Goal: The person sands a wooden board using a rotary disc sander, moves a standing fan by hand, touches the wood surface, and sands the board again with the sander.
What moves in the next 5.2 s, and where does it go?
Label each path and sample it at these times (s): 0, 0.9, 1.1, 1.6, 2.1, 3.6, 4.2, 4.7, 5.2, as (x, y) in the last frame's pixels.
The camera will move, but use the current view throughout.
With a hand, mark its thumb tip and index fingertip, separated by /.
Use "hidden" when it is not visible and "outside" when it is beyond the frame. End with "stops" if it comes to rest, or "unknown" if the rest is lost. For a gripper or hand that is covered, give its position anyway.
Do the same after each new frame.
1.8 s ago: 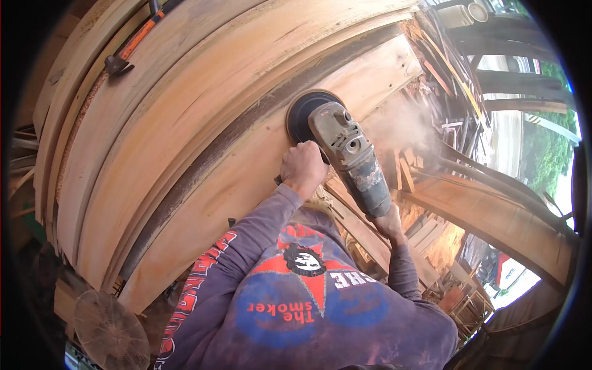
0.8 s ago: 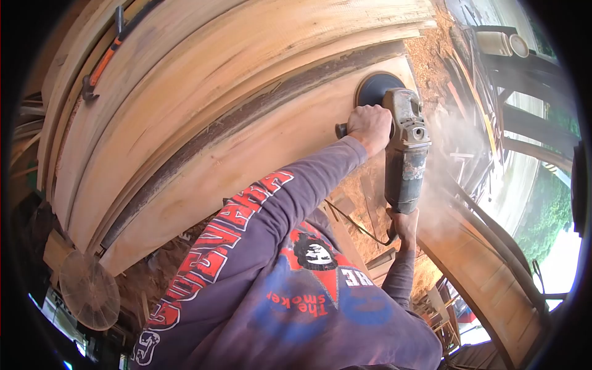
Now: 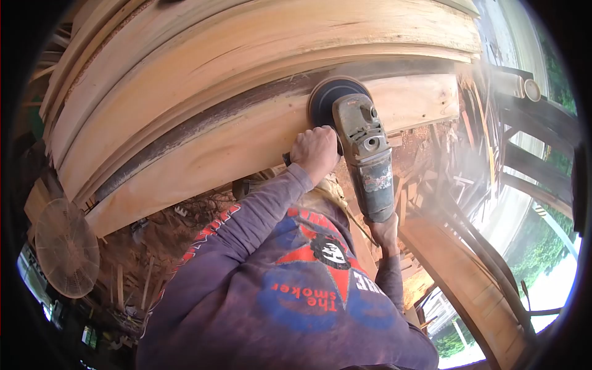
rotary disc sander: (365, 150) (241, 183) (289, 169) (367, 141) (422, 137) (438, 157) (459, 158) (471, 142) (474, 134)
left hand: (331, 148)/(326, 144) (213, 194)/(205, 191) (250, 183)/(244, 179) (335, 151)/(324, 145) (400, 136)/(393, 130) (427, 139)/(423, 136) (452, 135)/(448, 132) (463, 122)/(459, 114) (465, 114)/(461, 106)
right hand: (366, 216)/(371, 208) (283, 229)/(292, 216) (317, 224)/(326, 210) (387, 198)/(391, 188) (419, 198)/(421, 192) (418, 210)/(418, 206) (433, 204)/(434, 202) (448, 189)/(448, 190) (452, 183)/(452, 182)

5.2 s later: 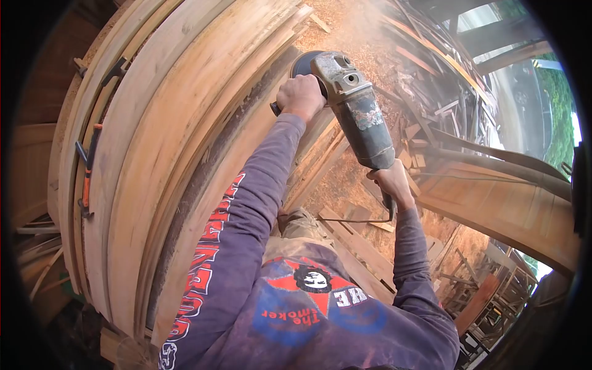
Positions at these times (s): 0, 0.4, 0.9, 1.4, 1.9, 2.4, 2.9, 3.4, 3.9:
rotary disc sander: (353, 102) (348, 99) (340, 137) (296, 208) (231, 280) (220, 292) (286, 245) (334, 184) (319, 158)
left hand: (317, 99)/(310, 92) (312, 96)/(304, 92) (303, 135)/(298, 133) (259, 222)/(253, 218) (213, 295)/(205, 292) (208, 304)/(202, 302) (253, 263)/(246, 257) (293, 197)/(292, 195) (283, 159)/(283, 158)
right hand: (372, 174)/(376, 169) (367, 171)/(372, 168) (358, 206)/(361, 200) (328, 256)/(330, 248) (276, 306)/(275, 296) (265, 315)/(265, 303) (321, 283)/(323, 274) (360, 242)/(364, 238) (349, 223)/(352, 220)

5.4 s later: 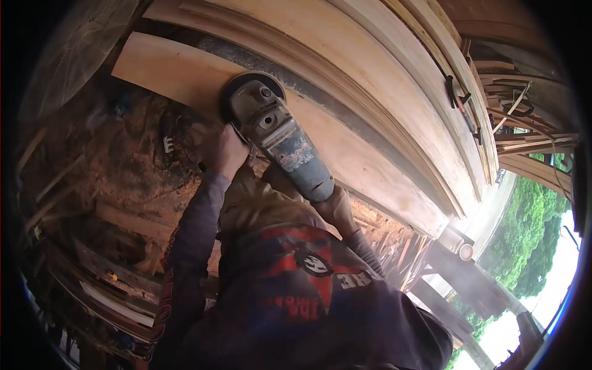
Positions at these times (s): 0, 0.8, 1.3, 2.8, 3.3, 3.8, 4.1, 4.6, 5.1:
rotary disc sander: (278, 137) (357, 190) (336, 166) (138, 71) (189, 96) (250, 135) (287, 162) (249, 125) (182, 79)
left hand: (254, 136)/(242, 130) (332, 189)/(328, 184) (306, 163)/(301, 159) (116, 80)/(115, 76) (156, 98)/(154, 95) (209, 124)/(207, 118) (253, 139)/(251, 132) (213, 111)/(211, 107) (148, 81)/(145, 80)
right hand: (314, 195)/(320, 185) (350, 245)/(355, 246) (335, 228)/(340, 227) (161, 116)/(176, 108) (196, 162)/(214, 156) (240, 209)/(253, 205) (259, 231)/(269, 230) (231, 197)/(242, 198) (188, 148)/(204, 148)

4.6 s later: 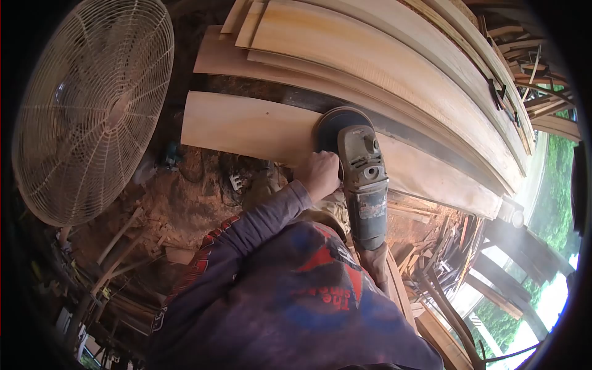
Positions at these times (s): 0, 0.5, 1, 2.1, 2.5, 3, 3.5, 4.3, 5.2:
rotary disc sander: (364, 179) (289, 146) (233, 138) (348, 184) (394, 196) (429, 209) (374, 194) (233, 155) (349, 217)
left hand: (332, 175)/(328, 170) (249, 154)/(243, 153) (204, 147)/(198, 142) (320, 186)/(311, 175) (373, 189)/(367, 182) (420, 193)/(418, 193) (348, 185)/(344, 180) (208, 166)/(202, 166) (322, 219)/(316, 211)
right hand: (357, 240)/(362, 237) (316, 212)/(327, 206) (277, 193)/(288, 179) (354, 247)/(360, 240) (382, 253)/(386, 247) (397, 255)/(398, 254) (362, 246)/(368, 242) (285, 199)/(294, 188) (357, 268)/(364, 259)

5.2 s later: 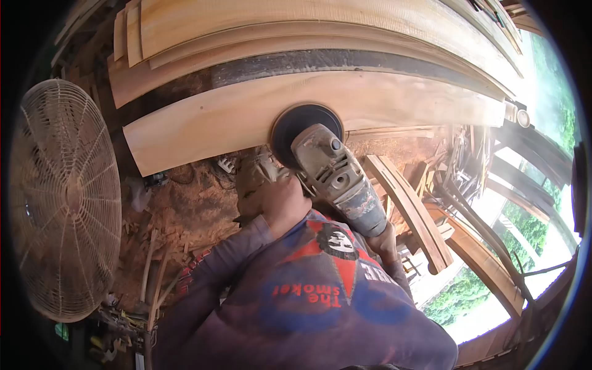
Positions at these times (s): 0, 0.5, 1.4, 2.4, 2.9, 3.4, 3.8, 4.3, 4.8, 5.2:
rotary disc sander: (337, 179) (399, 165) (386, 165) (347, 159) (406, 169) (445, 164) (449, 147) (370, 152) (349, 152) (401, 161)
left hand: (304, 196)/(296, 188) (377, 174)/(371, 164) (363, 142)/(360, 138) (313, 159)/(304, 150) (394, 146)/(389, 145) (440, 144)/(438, 144) (442, 126)/(439, 127) (341, 132)/(336, 129) (316, 146)/(308, 137) (383, 149)/(380, 136)
right hand: (363, 228)/(369, 215) (397, 217)/(400, 210) (363, 221)/(366, 216) (349, 218)/(355, 207) (380, 222)/(383, 218) (414, 209)/(417, 206) (418, 197)/(419, 199) (355, 214)/(358, 205) (346, 217)/(351, 205) (380, 216)/(384, 208)

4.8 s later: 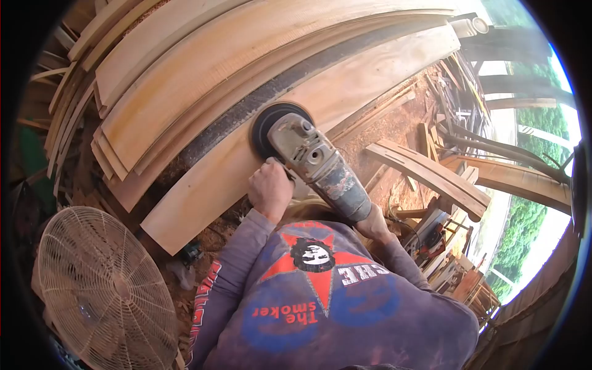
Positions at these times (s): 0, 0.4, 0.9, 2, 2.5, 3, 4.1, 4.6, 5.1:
rotary disc sander: (316, 162) (371, 142) (410, 121) (445, 82) (416, 90) (444, 85) (467, 61) (468, 55) (458, 71)
left hand: (282, 173)/(273, 170) (344, 142)/(336, 132) (394, 117)/(386, 106) (435, 73)/(426, 64) (403, 81)/(395, 76) (436, 76)/(426, 68) (462, 53)/(455, 47) (461, 46)/(455, 40) (453, 61)/(446, 55)
right hand: (347, 217)/(348, 204) (381, 199)/(382, 191) (417, 169)/(417, 164) (449, 124)/(446, 121) (432, 137)/(429, 135) (448, 128)/(446, 126) (470, 88)/(469, 89) (470, 80)/(470, 83) (460, 104)/(460, 105)

